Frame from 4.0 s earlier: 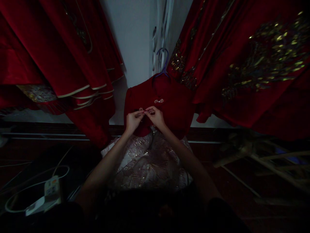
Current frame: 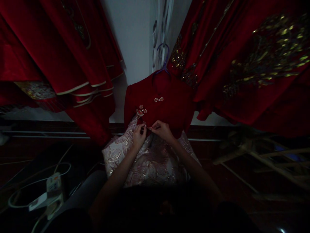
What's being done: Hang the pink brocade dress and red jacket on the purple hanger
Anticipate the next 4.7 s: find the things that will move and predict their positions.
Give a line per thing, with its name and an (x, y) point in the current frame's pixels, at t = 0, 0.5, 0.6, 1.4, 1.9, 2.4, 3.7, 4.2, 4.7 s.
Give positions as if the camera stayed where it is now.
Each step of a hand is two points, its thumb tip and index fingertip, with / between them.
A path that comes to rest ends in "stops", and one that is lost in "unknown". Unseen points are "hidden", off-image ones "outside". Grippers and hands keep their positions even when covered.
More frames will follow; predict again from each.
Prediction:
left hand: (145, 127)/(146, 125) (148, 128)/(149, 127) (148, 129)/(149, 127) (148, 130)/(150, 127) (148, 129)/(150, 127) (149, 130)/(148, 126) (148, 129)/(148, 128) (149, 129)/(148, 128) (151, 130)/(150, 128)

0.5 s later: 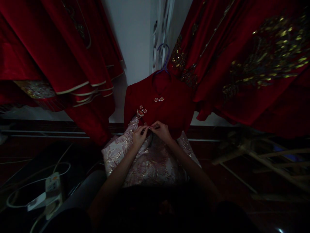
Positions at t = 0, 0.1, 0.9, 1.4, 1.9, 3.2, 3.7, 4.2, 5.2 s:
left hand: (148, 128)/(149, 127) (149, 129)/(149, 127) (148, 130)/(150, 127) (148, 129)/(150, 127) (149, 130)/(148, 126) (148, 129)/(149, 127) (149, 129)/(148, 128) (151, 130)/(150, 128) (147, 111)/(148, 111)
right hand: (151, 128)/(152, 127) (152, 127)/(153, 127) (151, 127)/(153, 126) (151, 128)/(153, 126) (151, 128)/(152, 125) (153, 127)/(152, 125) (153, 128)/(152, 126) (153, 131)/(153, 127) (159, 131)/(160, 129)

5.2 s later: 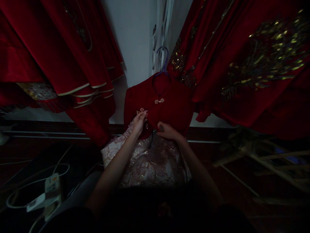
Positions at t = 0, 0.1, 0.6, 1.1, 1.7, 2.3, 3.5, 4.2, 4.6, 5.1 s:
red jacket: (159, 106) (159, 106) (162, 107) (163, 109) (163, 108) (164, 93) (159, 91) (134, 114) stops
pink brocade dress: (152, 160) (152, 160) (152, 160) (152, 160) (152, 160) (152, 160) (152, 160) (157, 149) (157, 149) (156, 153)
left hand: (146, 112)/(147, 112) (147, 113)/(147, 113) (159, 104)/(159, 98) (161, 104)/(161, 102) (160, 103)/(162, 104) (146, 102)/(145, 102) (137, 94)/(132, 90) (140, 89)/(139, 92) (134, 90)/(132, 92) (142, 105)/(142, 105)
right hand: (159, 133)/(159, 130) (159, 133)/(159, 130) (167, 136)/(167, 132) (169, 137)/(169, 133) (165, 125)/(166, 122) (157, 95)/(172, 92) unknown

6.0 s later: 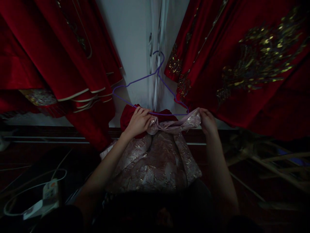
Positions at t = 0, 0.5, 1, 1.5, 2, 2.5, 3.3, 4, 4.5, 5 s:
red jacket: (130, 116) (130, 116) (130, 116) (130, 116) (130, 116) (130, 116) (130, 116) (130, 116) (132, 121) (132, 123)
pink brocade dress: (155, 159) (155, 158) (154, 159) (153, 159) (154, 158) (154, 155) (154, 152) stops
purple hanger: (154, 88) (155, 89) (153, 89) (152, 89) (153, 88) (150, 88) (158, 85) stops
left hand: (153, 120)/(154, 119) (157, 122)/(158, 122) (156, 121)/(156, 121) (156, 121)/(156, 121) (156, 120)/(156, 121) (160, 119)/(161, 120) (129, 95)/(128, 98) (139, 88)/(138, 89) (134, 104)/(132, 104) (136, 111)/(134, 109)
right hand: (200, 109)/(199, 111) (199, 108)/(198, 108) (199, 107)/(197, 107) (202, 106)/(201, 107) (197, 100)/(194, 101) (179, 88)/(178, 89) (183, 89)/(184, 91) (182, 89)/(184, 92) (178, 91)/(179, 94) (178, 90)/(179, 94)

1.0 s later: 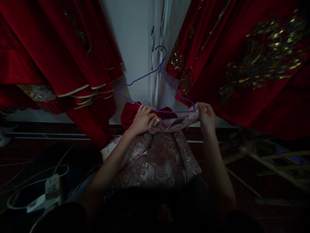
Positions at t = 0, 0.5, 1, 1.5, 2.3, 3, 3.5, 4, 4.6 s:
pink brocade dress: (155, 156) (155, 156) (155, 155) (156, 153) (155, 149) stops
left hand: (157, 118)/(157, 119) (157, 118)/(157, 119) (157, 118)/(157, 118) (162, 116)/(162, 117) (130, 92)/(129, 95) (140, 84)/(139, 86) (135, 101)/(132, 101) (137, 109)/(134, 106) (138, 111)/(134, 108)
right hand: (201, 105)/(199, 105) (204, 104)/(203, 105) (199, 97)/(196, 98) (182, 86)/(180, 87) (185, 86)/(186, 89) (184, 86)/(186, 89) (180, 88)/(181, 91) stops

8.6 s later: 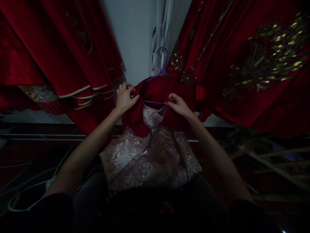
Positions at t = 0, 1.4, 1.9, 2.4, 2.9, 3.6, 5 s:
red jacket: (158, 93) (161, 105) (161, 108) (161, 109) (161, 109) (162, 106) (162, 100)
left hand: (139, 95)/(137, 94) (159, 106)/(159, 103) (158, 107)/(159, 105) (159, 107)/(159, 105) (162, 108)/(160, 106) (162, 109)/(162, 107) (163, 117)/(164, 110)
right hand: (166, 103)/(170, 101) (163, 105)/(164, 102) (163, 103)/(163, 101) (164, 103)/(163, 101) (164, 103)/(162, 100) (163, 107)/(163, 102) (169, 108)/(167, 109)

